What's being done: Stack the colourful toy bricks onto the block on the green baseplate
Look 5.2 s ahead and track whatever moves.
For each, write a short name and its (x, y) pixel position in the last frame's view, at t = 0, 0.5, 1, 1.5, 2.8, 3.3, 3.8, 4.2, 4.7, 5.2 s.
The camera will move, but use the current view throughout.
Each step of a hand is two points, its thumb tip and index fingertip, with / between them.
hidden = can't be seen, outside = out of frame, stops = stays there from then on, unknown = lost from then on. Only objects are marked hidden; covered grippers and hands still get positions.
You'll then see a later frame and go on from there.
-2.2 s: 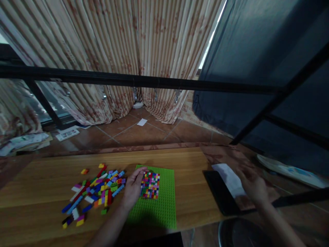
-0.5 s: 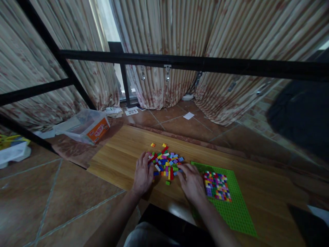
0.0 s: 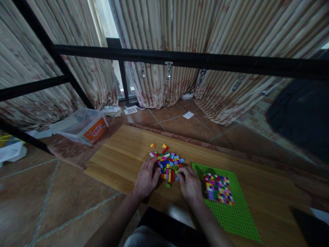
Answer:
small lime green brick: hidden (170, 172) (175, 173) (203, 189) (208, 176) hidden hidden hidden hidden hidden
small lime green brick: (169, 185) (169, 185) (169, 185) (169, 185) (169, 185) (169, 185) (169, 185) (168, 186) (178, 183) (210, 195)
right hand: (180, 173)/(177, 174) (173, 174)/(171, 171) (175, 175)/(173, 173) (205, 192)/(201, 185) (213, 182)/(205, 176) (214, 183)/(206, 176) (193, 190)/(185, 184) (170, 188)/(166, 189) (180, 184)/(176, 182) (211, 196)/(212, 192)

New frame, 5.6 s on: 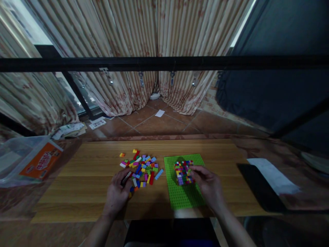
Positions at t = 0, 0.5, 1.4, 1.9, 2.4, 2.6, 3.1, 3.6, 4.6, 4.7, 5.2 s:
small lime green brick: (190, 169) (181, 165) hidden hidden hidden hidden hidden hidden hidden hidden hidden
small dark brick: hidden hidden hidden hidden hidden hidden hidden (146, 178) (192, 167) (194, 166) (185, 166)
left hand: (130, 179)/(131, 170) (130, 178)/(131, 171) (129, 179)/(131, 171) (130, 179)/(131, 171) (129, 179)/(132, 171) (129, 179)/(132, 171) (129, 179)/(133, 171) (133, 183)/(138, 172) (132, 182)/(135, 177) stops
right hand: (191, 172)/(189, 168) (183, 167)/(178, 165) (183, 164)/(182, 160) (181, 164)/(180, 163) (163, 178)/(158, 175) (155, 178)/(151, 176) (147, 175)/(147, 177) (148, 179)/(144, 176) (192, 168)/(191, 164) (194, 166)/(193, 164) (188, 167)/(185, 165)

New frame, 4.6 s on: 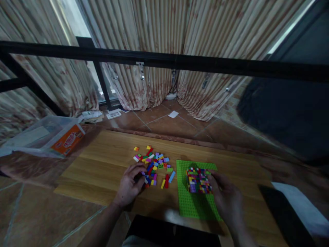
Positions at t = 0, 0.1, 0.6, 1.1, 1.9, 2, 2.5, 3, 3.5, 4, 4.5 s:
small dark brick: (210, 176) (212, 175) (201, 173) (201, 173) hidden hidden hidden hidden hidden hidden hidden
small yellow brick: hidden hidden hidden hidden hidden hidden (155, 169) (155, 168) (164, 175) (211, 178) (205, 173)
right hand: (210, 178)/(208, 173) (213, 176)/(210, 173) (204, 174)/(200, 172) (203, 174)/(200, 173) (199, 169)/(196, 167) (199, 169)/(196, 167) (201, 169)/(198, 166) (155, 169)/(153, 169) (164, 176)/(163, 175) (213, 181)/(210, 177) (208, 174)/(203, 174)

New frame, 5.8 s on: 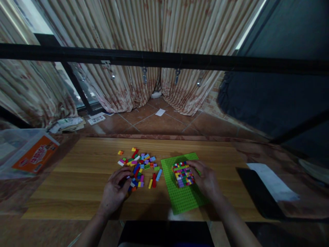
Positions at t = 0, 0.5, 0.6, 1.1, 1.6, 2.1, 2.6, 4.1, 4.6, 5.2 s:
green baseplate with multicoloured brick block: (185, 182) (184, 182) (184, 182) (184, 183) (191, 184) stops
tiny toy brick: hidden hidden hidden hidden hidden (136, 179) (177, 177) (200, 167) (196, 165) hidden
right hand: (190, 167)/(185, 165) (187, 163)/(184, 159) (186, 163)/(184, 160) (188, 165)/(186, 163) (179, 175)/(177, 169) (138, 179)/(135, 180) (179, 180)/(176, 174) (201, 166)/(198, 164) (196, 165)/(194, 164) (204, 170)/(202, 166)

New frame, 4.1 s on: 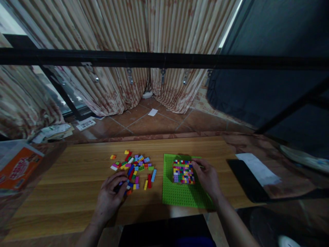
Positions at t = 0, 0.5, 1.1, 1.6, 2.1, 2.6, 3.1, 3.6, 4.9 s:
small light blue brick: hidden hidden hidden (122, 181) (122, 184) (158, 183) (175, 167) (176, 168) hidden
left hand: (128, 183)/(128, 181) (128, 183)/(128, 180) (124, 183)/(125, 180) (121, 184)/(122, 181) (123, 186)/(124, 182) (122, 185)/(123, 182) (122, 184)/(123, 181) (123, 184)/(123, 181) (121, 186)/(124, 182)
right hand: (194, 162)/(191, 161) (189, 161)/(187, 161) (196, 165)/(194, 162) (129, 189)/(125, 186) (126, 183)/(122, 183) (161, 184)/(156, 182) (179, 169)/(176, 167) (178, 168)/(176, 167) (163, 181)/(157, 177)

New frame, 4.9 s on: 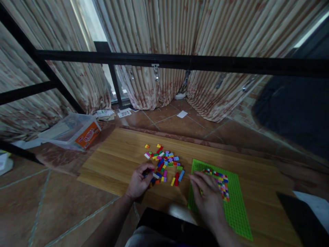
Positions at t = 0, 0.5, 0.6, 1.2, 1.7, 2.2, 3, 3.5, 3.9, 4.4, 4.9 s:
small orange brick: (157, 182) (157, 182) (157, 182) (157, 183) (165, 184) (213, 184) (212, 175) (211, 176) (211, 176) (212, 175) hidden
right hand: (194, 183)/(188, 176) (160, 178)/(157, 177) (162, 178)/(159, 177) (160, 182)/(156, 182) (165, 184)/(163, 185) (215, 188)/(213, 187) (217, 177)/(209, 176) (215, 177)/(208, 176) (215, 177)/(209, 178) (217, 178)/(209, 175) (217, 171)/(217, 167)

